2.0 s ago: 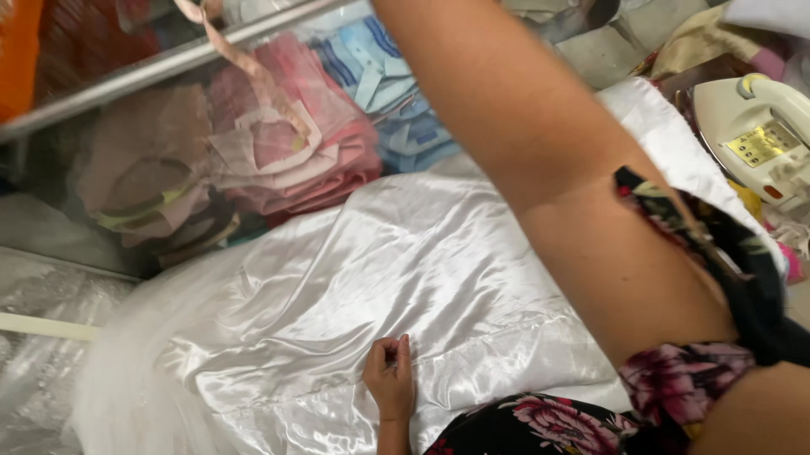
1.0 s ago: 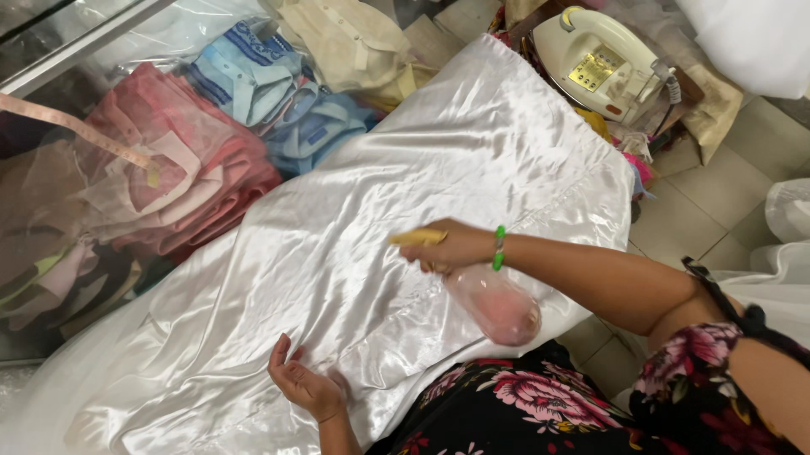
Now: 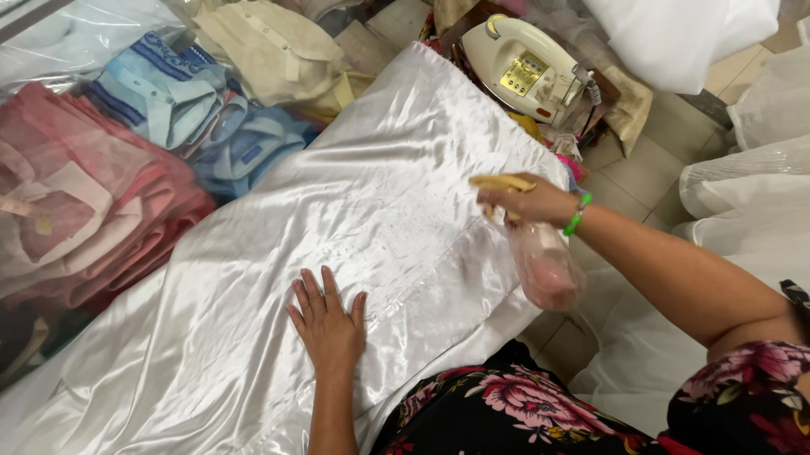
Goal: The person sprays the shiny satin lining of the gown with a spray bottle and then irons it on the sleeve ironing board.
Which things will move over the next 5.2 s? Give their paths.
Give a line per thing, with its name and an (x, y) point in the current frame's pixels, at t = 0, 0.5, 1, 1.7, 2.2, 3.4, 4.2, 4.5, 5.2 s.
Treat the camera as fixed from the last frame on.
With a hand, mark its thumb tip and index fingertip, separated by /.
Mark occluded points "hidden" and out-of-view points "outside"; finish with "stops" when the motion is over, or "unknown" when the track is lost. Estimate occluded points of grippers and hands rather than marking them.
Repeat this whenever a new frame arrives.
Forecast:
pink spray bottle with yellow trigger: (538, 253) (577, 249) (409, 306) (197, 431) (255, 320) (496, 297) outside outside outside
left hand: (365, 302)/(326, 277) (371, 303)/(331, 277) (433, 359)/(405, 319) (415, 369)/(387, 338) (391, 366)/(395, 339) (325, 436)/(328, 426) (327, 412)/(292, 386) outside outside
right hand: (480, 203)/(480, 211) (501, 207)/(506, 218) (320, 333)/(338, 319) outside (138, 356)/(176, 339) (415, 295)/(423, 292) (391, 327)/(378, 267) (462, 241)/(465, 211) (458, 239)/(455, 223)

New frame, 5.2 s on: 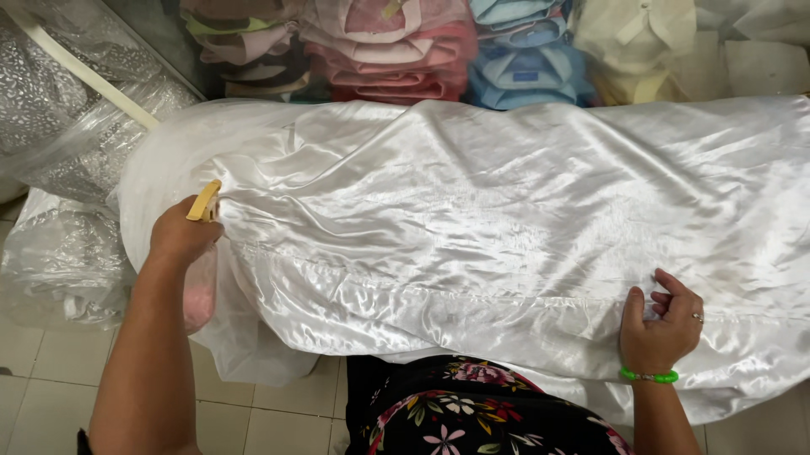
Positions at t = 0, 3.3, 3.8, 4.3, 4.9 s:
right hand: (643, 298)/(660, 283) outside outside outside outside

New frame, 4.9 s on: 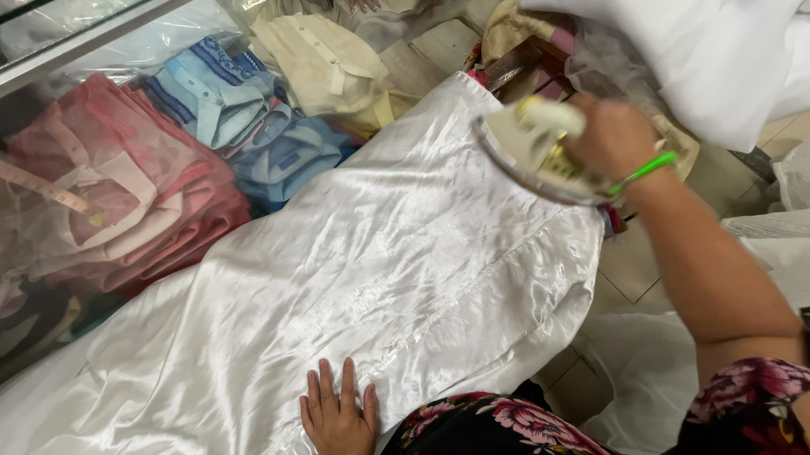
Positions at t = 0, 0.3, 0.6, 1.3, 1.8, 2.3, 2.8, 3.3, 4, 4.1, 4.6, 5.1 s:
cream electric iron: (544, 152) (487, 129) (498, 162) (469, 136) (462, 185) (449, 241) (452, 266) (409, 234) (396, 301) (403, 322) (340, 256) (394, 331)
left hand: (370, 391)/(348, 370) (369, 390)/(347, 368) (368, 391)/(347, 369) (366, 391)/(344, 370) (365, 391)/(343, 368) (366, 390)/(344, 369) (366, 388)/(344, 367) (367, 389)/(344, 367) (370, 395)/(342, 376) (371, 395)/(343, 377) (371, 397)/(340, 384) (369, 396)/(343, 389)
right hand: (571, 146)/(572, 126) (507, 115)/(505, 105) (506, 153)/(512, 150) (484, 132)/(486, 113) (470, 172)/(477, 160) (462, 230)/(456, 225) (474, 264)/(435, 240) (417, 221)/(427, 212) (405, 286)/(403, 265) (415, 303)/(408, 282) (345, 242)/(344, 226) (397, 316)/(391, 297)

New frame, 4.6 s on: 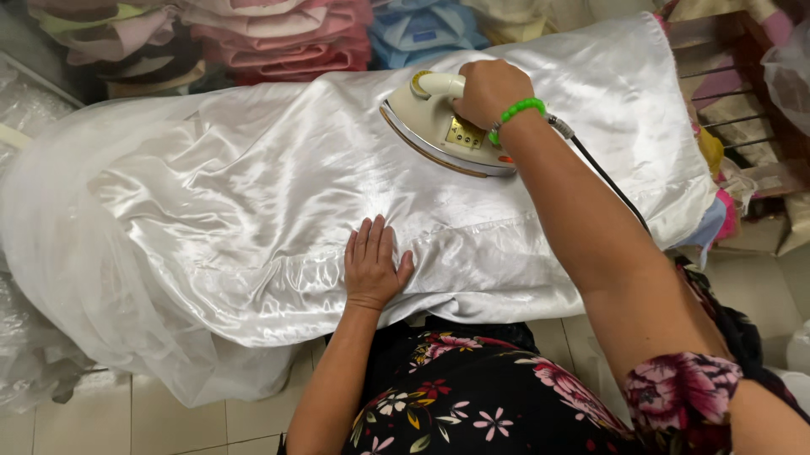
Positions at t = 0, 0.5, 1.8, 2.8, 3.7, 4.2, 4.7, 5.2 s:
cream electric iron: (451, 124) (473, 201) (517, 138) (545, 183) (589, 205) (518, 150) (496, 132) (476, 113)
left hand: (412, 260)/(392, 237) (409, 261)/(390, 244) (396, 277)/(386, 263) (394, 277)/(381, 258) (377, 233)/(359, 225) (381, 241)/(363, 227) stops
right hand: (460, 114)/(466, 102) (481, 193)/(481, 178) (527, 123)/(536, 112) (559, 174)/(552, 156) (607, 201)/(600, 179) (530, 138)/(538, 124) (497, 126)/(506, 104) (473, 96)/(488, 76)

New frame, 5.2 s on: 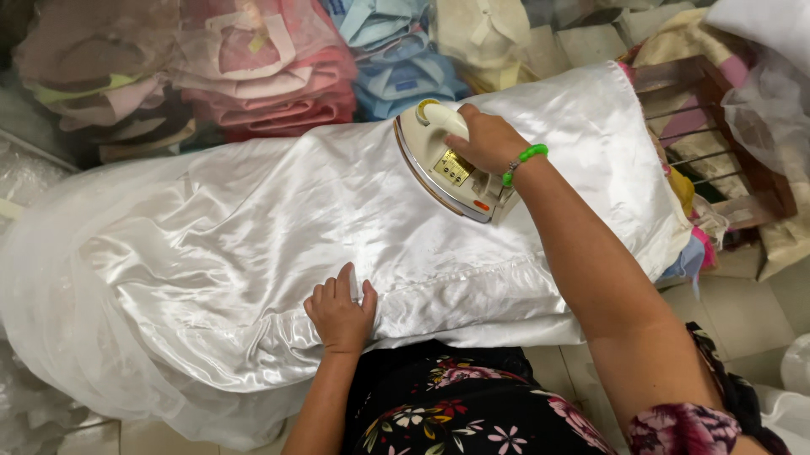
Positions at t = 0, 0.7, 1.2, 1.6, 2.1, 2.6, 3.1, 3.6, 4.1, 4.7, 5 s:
cream electric iron: (452, 162) (535, 171) (565, 177) (585, 164) (630, 178) (626, 100) (635, 167) (602, 141) (581, 171) (549, 232) (530, 192)
left hand: (366, 288)/(351, 272) (406, 242)/(380, 213) (406, 223)/(378, 196) stops
right hand: (447, 147)/(461, 126) (538, 155)/(559, 143) (562, 168)/(587, 155) (594, 148)/(619, 140) (643, 164)/(672, 153) (647, 82)/(672, 74) (653, 155)/(678, 144) (617, 133)/(631, 117) (592, 160)/(607, 138) (574, 242)/(572, 211) (551, 196)/(552, 169)

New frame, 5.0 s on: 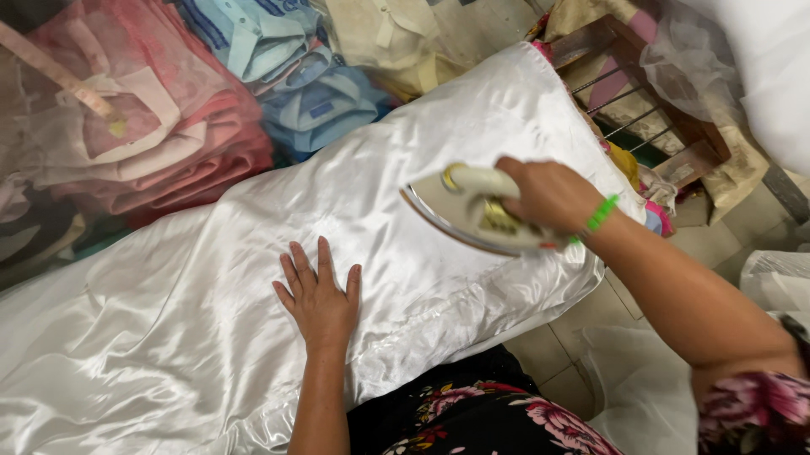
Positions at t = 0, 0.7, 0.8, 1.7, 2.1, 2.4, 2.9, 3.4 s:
cream electric iron: (481, 211) (476, 274) (494, 269) (545, 262) (483, 174) (426, 180) (369, 308) (305, 265)
left hand: (359, 274)/(322, 249) (350, 274)/(318, 252) (351, 274)/(318, 251) (349, 278)/(318, 251) (345, 285)/(314, 258) (322, 351)/(293, 331) (226, 408)/(197, 403) (149, 437)/(114, 438)
right hand: (504, 211)/(497, 181) (512, 279)/(486, 243) (530, 276)/(506, 240) (587, 264)/(574, 249) (503, 173)/(502, 155) (447, 179)/(442, 162) (408, 298)/(374, 274) (322, 257)/(297, 231)

